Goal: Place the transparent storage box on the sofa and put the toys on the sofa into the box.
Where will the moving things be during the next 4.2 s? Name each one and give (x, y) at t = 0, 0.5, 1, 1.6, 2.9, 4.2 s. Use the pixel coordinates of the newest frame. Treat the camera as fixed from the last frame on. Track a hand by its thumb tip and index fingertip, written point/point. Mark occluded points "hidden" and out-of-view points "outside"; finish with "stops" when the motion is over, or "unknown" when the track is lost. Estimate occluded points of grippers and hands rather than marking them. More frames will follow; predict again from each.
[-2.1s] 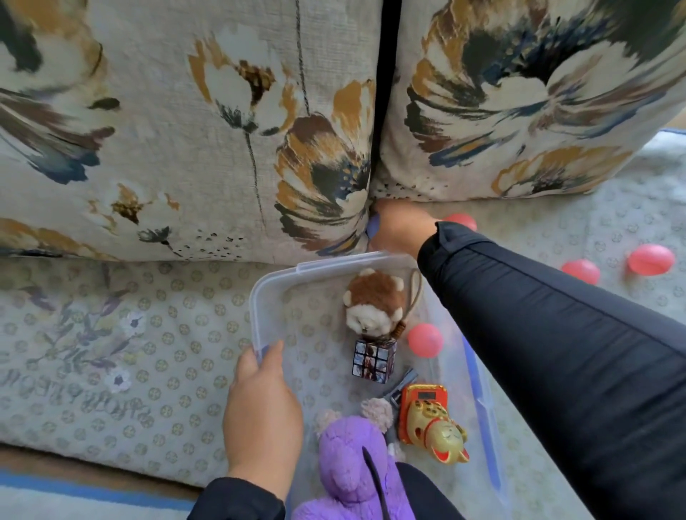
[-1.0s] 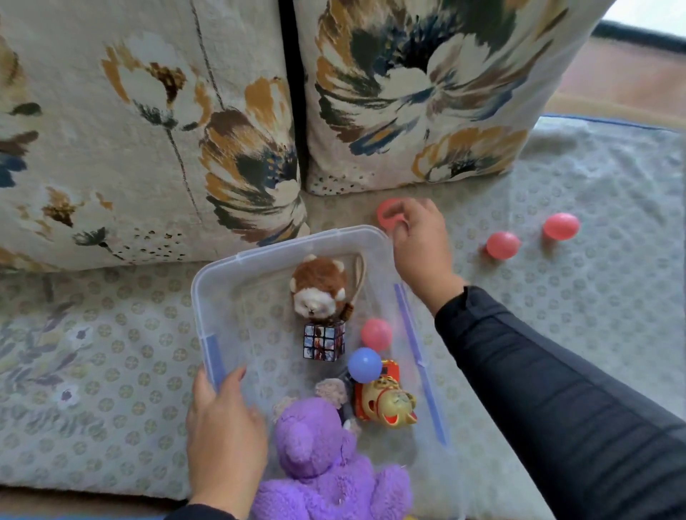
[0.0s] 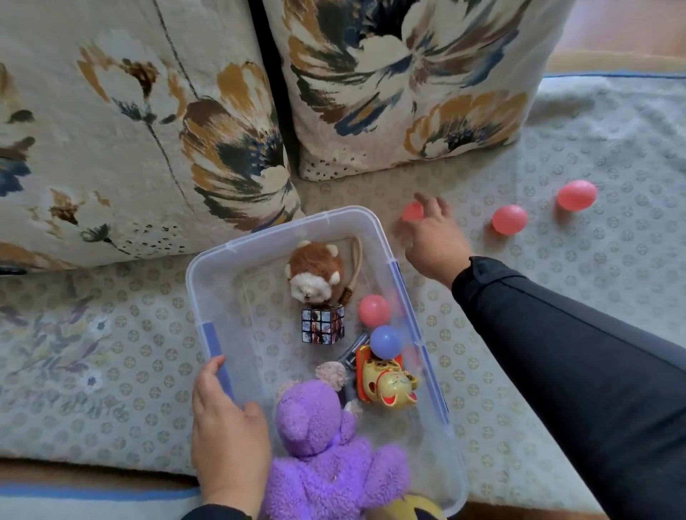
transparent plastic storage box: (324, 370) (325, 382) (323, 381) (314, 382) (445, 340) (441, 340)
pink plastic ball: (415, 214) (436, 247) (441, 273) (380, 382) stops
pink plastic ball: (509, 220) (509, 220) (509, 220) (509, 220) (505, 228) (507, 319)
left hand: (245, 408)/(225, 359) (240, 410)/(199, 363) (230, 411)/(200, 359) (232, 440)/(231, 414) (384, 396)/(358, 374) (386, 396)/(358, 374)
right hand: (418, 245)/(398, 232) (447, 283)/(424, 260) (432, 319)/(421, 281) (410, 398)/(406, 391) (518, 235)/(502, 205) (563, 230)/(569, 182)

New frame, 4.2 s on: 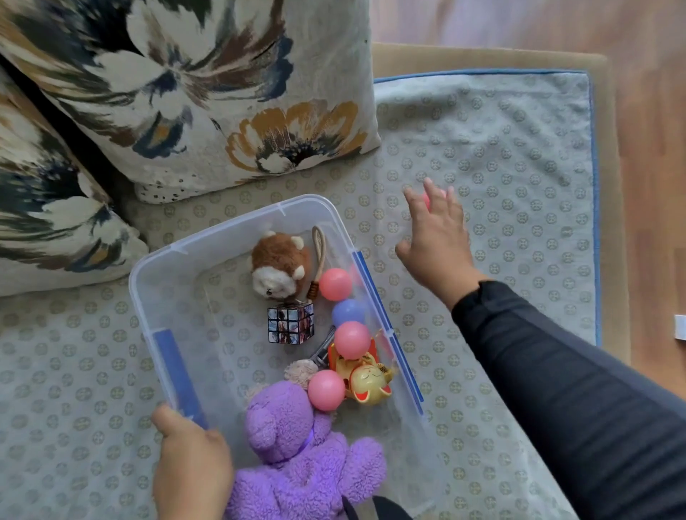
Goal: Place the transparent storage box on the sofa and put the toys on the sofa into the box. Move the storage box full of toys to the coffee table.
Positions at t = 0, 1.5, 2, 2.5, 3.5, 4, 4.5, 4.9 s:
transparent plastic storage box: (287, 367) (201, 444) outside hidden hidden hidden hidden hidden
blue plastic ball: (348, 314) (304, 421) outside hidden hidden hidden hidden hidden
pink plastic ball: (326, 390) (227, 501) outside hidden hidden hidden hidden hidden
pink plastic ball: (352, 340) (258, 435) outside hidden hidden hidden hidden hidden
pink plastic ball: (429, 201) (150, 382) outside outside hidden hidden hidden hidden
left hand: (203, 440)/(174, 418) (39, 462)/(51, 423) outside unknown
right hand: (406, 242)/(409, 190) (356, 493)/(347, 487) outside unknown

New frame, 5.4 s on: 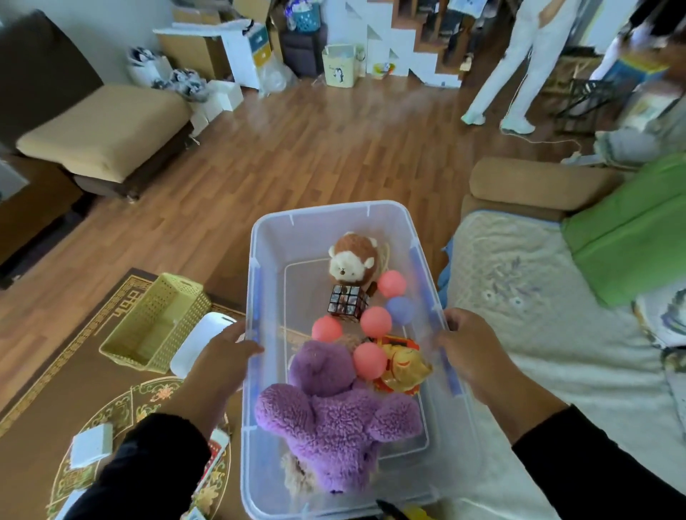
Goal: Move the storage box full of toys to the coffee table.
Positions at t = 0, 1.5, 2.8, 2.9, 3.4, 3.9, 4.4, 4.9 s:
transparent plastic storage box: (352, 356) (299, 205) (228, 159) (214, 159) (143, 154) (93, 178) (55, 194) (35, 206)
blue plastic ball: (400, 310) (304, 173) (213, 136) (199, 136) (122, 137) (65, 163) (22, 183) outside
pink plastic ball: (369, 360) (308, 205) (234, 156) (220, 157) (152, 150) (100, 172) (61, 187) (39, 198)
pink plastic ball: (375, 322) (297, 186) (214, 147) (201, 148) (129, 147) (72, 171) (32, 190) (10, 206)
pink plastic ball: (327, 330) (255, 208) (203, 178) (187, 179) (127, 178) (83, 192) (40, 204) (29, 217)
left hand: (260, 352)/(263, 328) (242, 226)/(227, 230) (202, 199)/(192, 204) (186, 197)/(176, 199) (137, 180)/(126, 189) (96, 211)/(82, 222) (66, 225)/(48, 232) (68, 223)/(54, 243)
right hand: (433, 344)/(427, 336) (335, 176)/(326, 175) (239, 132)/(232, 130) (228, 132)/(224, 134) (147, 129)/(145, 137) (86, 150)/(84, 154) (40, 168)/(39, 175) (8, 186)/(6, 194)

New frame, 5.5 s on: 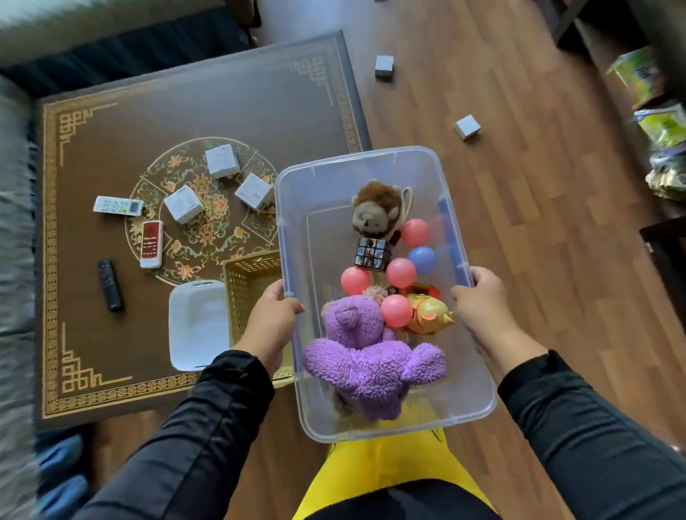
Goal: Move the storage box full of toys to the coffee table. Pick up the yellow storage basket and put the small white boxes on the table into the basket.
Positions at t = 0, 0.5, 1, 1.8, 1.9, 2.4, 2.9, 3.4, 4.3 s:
transparent plastic storage box: (379, 292) (380, 288) (367, 290) (368, 283) (365, 280) (360, 283) (364, 281) (372, 279) (372, 279)
blue plastic ball: (422, 259) (414, 258) (403, 261) (400, 259) (398, 257) (393, 259) stops
pink plastic ball: (397, 311) (395, 301) (385, 303) (382, 297) (381, 295) (375, 297) stops
pink plastic ball: (401, 272) (397, 270) (387, 273) (385, 270) (384, 268) (378, 270) stops
pink plastic ball: (356, 281) (359, 280) (350, 282) (352, 279) (350, 277) (341, 281) (329, 282) (321, 286) (321, 286)
left hand: (299, 309)/(289, 277) (321, 300)/(302, 278) (320, 301)/(302, 283) (315, 299)/(296, 283) (312, 299)/(299, 286) (313, 306)/(299, 289) (316, 295)/(298, 277) (306, 314)/(298, 300) (223, 333)/(211, 316)
right hand: (456, 293)/(447, 279) (439, 281)/(437, 264) (428, 289)/(424, 271) (422, 280)/(420, 267) (421, 278)/(419, 265) (418, 282)/(413, 265) (400, 273)/(416, 245) (353, 296)/(356, 276) (266, 310)/(283, 289)

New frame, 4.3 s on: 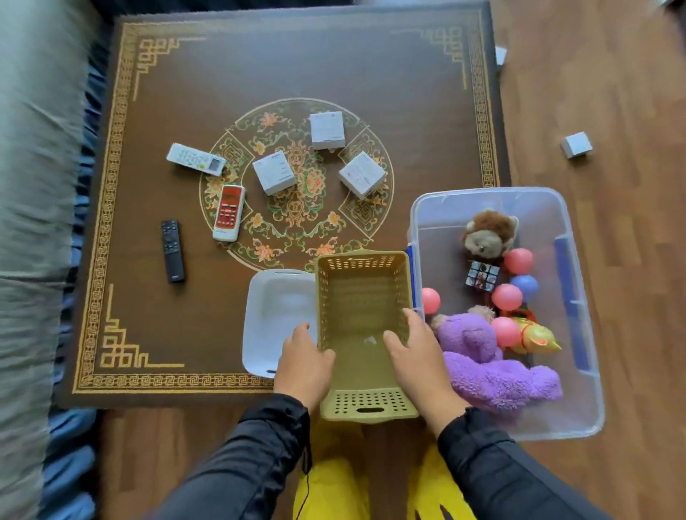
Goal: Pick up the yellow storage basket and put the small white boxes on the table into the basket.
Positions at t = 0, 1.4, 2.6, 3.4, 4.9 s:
yellow perforated storage basket: (366, 332) (335, 306) (211, 232) (216, 209) (240, 209)
left hand: (324, 350)/(304, 321) (280, 302)/(278, 311) (145, 221)/(157, 228) (156, 196)/(168, 200) (190, 202)/(202, 210)
right hand: (388, 333)/(404, 308) (351, 296)/(364, 264) (230, 188)/(224, 176) (256, 177)/(262, 152) (256, 202)/(253, 177)

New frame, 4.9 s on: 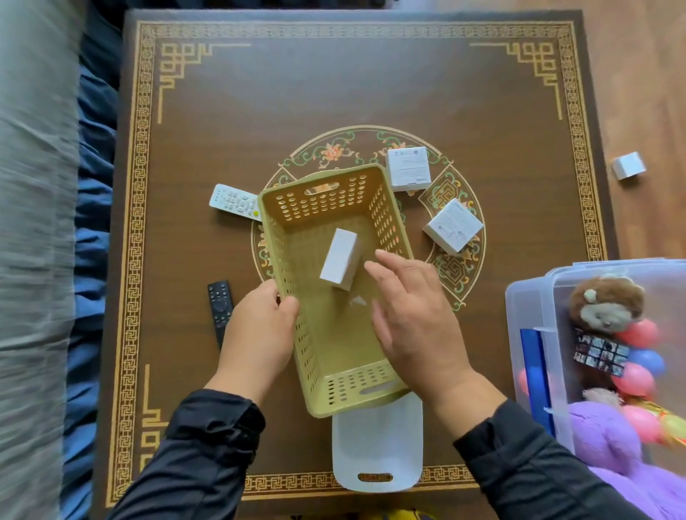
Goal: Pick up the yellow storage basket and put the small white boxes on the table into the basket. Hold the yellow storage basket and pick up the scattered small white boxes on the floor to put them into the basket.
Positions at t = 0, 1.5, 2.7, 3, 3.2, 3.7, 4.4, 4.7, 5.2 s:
yellow perforated storage basket: (338, 289) (382, 255) (372, 257) (381, 271) (403, 308) outside hidden hidden hidden
small white box: (341, 258) (341, 258) (381, 228) (411, 222) (457, 269) outside hidden hidden hidden
small white box: (453, 226) (427, 222) (358, 285) (371, 310) (385, 354) outside hidden hidden hidden
small white box: (408, 168) (408, 168) (450, 165) (401, 263) (456, 333) outside hidden hidden hidden
left hand: (288, 295)/(303, 305) (339, 255)/(353, 262) (320, 260)/(333, 264) (328, 274)/(339, 287) (339, 304)/(339, 322) outside unknown
right hand: (381, 297)/(374, 263) (411, 237)/(435, 180) (425, 178)/(472, 157) (386, 266)/(442, 221) (466, 342)/(513, 280) outside unknown

